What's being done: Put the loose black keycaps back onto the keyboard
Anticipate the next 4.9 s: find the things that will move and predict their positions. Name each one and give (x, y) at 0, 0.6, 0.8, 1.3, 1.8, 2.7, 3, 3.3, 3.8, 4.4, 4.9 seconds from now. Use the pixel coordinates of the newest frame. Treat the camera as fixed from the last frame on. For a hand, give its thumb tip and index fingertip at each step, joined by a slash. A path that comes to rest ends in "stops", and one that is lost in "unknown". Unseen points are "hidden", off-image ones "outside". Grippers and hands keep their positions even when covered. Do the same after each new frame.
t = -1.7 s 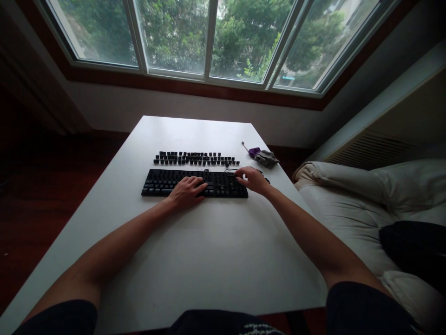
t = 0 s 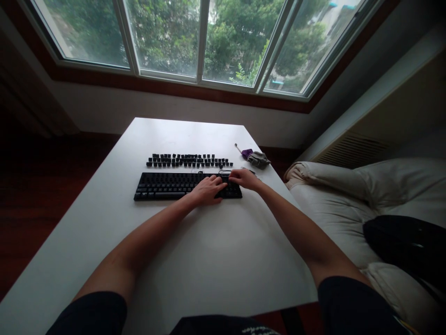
black keycap: hidden (220, 164) (220, 165) (232, 175) (234, 182) (233, 183) (233, 183) (233, 183) (233, 182) (233, 182) hidden
left hand: (222, 199)/(228, 185) (221, 201)/(227, 187) (221, 201)/(227, 187) (222, 199)/(227, 186) (222, 199)/(227, 186) (230, 206)/(230, 203) (230, 205)/(230, 201) (226, 200)/(231, 192) (226, 199)/(230, 190) stops
right hand: (230, 180)/(231, 180) (224, 170)/(221, 167) (225, 169)/(221, 167) (235, 178)/(233, 176) (237, 185)/(233, 182) (235, 186)/(233, 184) (235, 186)/(234, 185) (235, 183)/(234, 184) (234, 183)/(234, 184) (235, 183)/(235, 183) (237, 165)/(236, 163)

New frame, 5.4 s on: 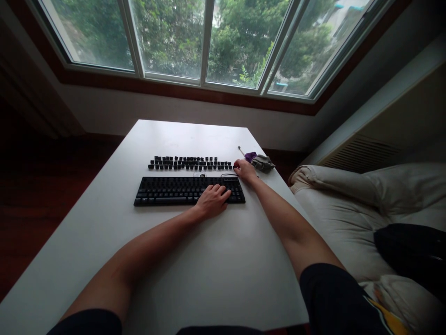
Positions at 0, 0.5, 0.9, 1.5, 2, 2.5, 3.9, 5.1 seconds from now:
black keycap: (233, 167) (234, 176) (234, 183) (234, 184) (234, 184) (234, 184) hidden hidden
black keycap: hidden hidden hidden hidden hidden hidden (232, 166) (231, 181)
right hand: (236, 169)/(234, 166) (236, 177)/(234, 175) (236, 186)/(235, 185) (237, 187)/(236, 186) (236, 187)/(236, 187) (235, 186)/(235, 187) (232, 168)/(231, 166) (233, 184)/(232, 183)

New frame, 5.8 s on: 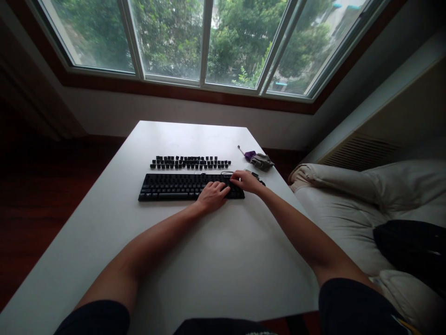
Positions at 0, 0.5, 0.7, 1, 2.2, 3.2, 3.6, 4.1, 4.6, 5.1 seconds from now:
black keycap: hidden hidden hidden hidden (226, 165) (227, 179) (227, 179) (227, 180) (229, 180) (232, 180)
right hand: (232, 181)/(232, 182) (229, 181)/(232, 181) (229, 181)/(231, 182) (230, 181)/(232, 182) (228, 167)/(227, 165) (229, 180)/(228, 179) (229, 181)/(226, 180) (230, 182)/(228, 181) (232, 182)/(229, 180) (237, 182)/(232, 179)

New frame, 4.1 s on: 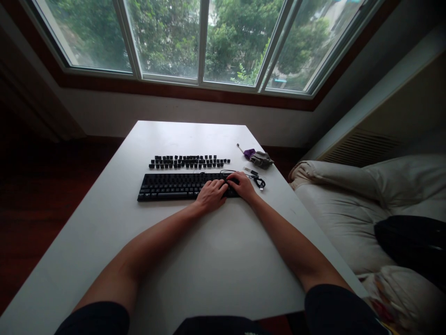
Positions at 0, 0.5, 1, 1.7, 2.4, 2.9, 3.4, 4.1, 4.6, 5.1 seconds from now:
black keycap: hidden hidden hidden hidden (222, 164) (224, 165) (221, 177) stops
left hand: (226, 197)/(229, 187) (225, 198)/(230, 186) (226, 198)/(231, 187) (226, 198)/(230, 186) (212, 180)/(211, 179) (209, 179)/(208, 180) stops
right hand: (229, 181)/(228, 179) (231, 181)/(229, 179) (236, 181)/(231, 178) (236, 176)/(232, 175) (223, 167)/(222, 163) (225, 166)/(224, 164) (222, 180)/(221, 177) (222, 182)/(220, 180) stops

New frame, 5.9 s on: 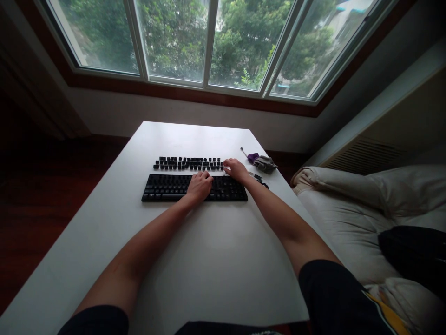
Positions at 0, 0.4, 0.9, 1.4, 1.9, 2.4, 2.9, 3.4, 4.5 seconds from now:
black keycap: (222, 167) (223, 167) (221, 169) (220, 180) (220, 179) (219, 178) (220, 178) (220, 180) hidden
right hand: (226, 169)/(224, 166) (224, 170)/(222, 167) (223, 171)/(222, 170) (223, 184)/(221, 183) (223, 185)/(221, 183) (223, 184)/(221, 182) (223, 185)/(221, 183) (222, 185)/(221, 184) (221, 168)/(219, 165)

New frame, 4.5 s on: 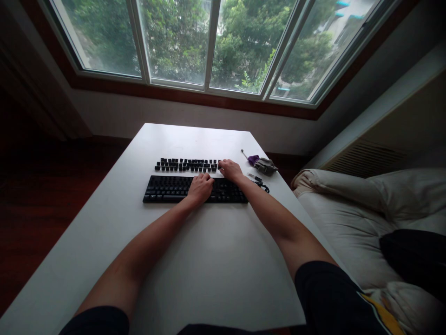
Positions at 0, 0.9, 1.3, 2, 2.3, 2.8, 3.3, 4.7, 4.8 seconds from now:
black keycap: (220, 167) (216, 181) (217, 181) (217, 182) hidden hidden hidden hidden hidden
black keycap: hidden hidden hidden hidden hidden hidden (213, 167) (213, 181) (213, 181)
left hand: (212, 184)/(214, 184) (212, 183)/(211, 183) (212, 184)/(212, 183) (211, 184)/(212, 181) (180, 173)/(181, 171) (155, 175)/(156, 175) stops
right hand: (221, 170)/(219, 167) (220, 186)/(218, 185) (219, 187)/(219, 185) (219, 186)/(217, 187) (220, 187)/(217, 185) (221, 183)/(219, 184) (216, 170)/(215, 168) (215, 184)/(213, 183) (216, 184)/(213, 183)

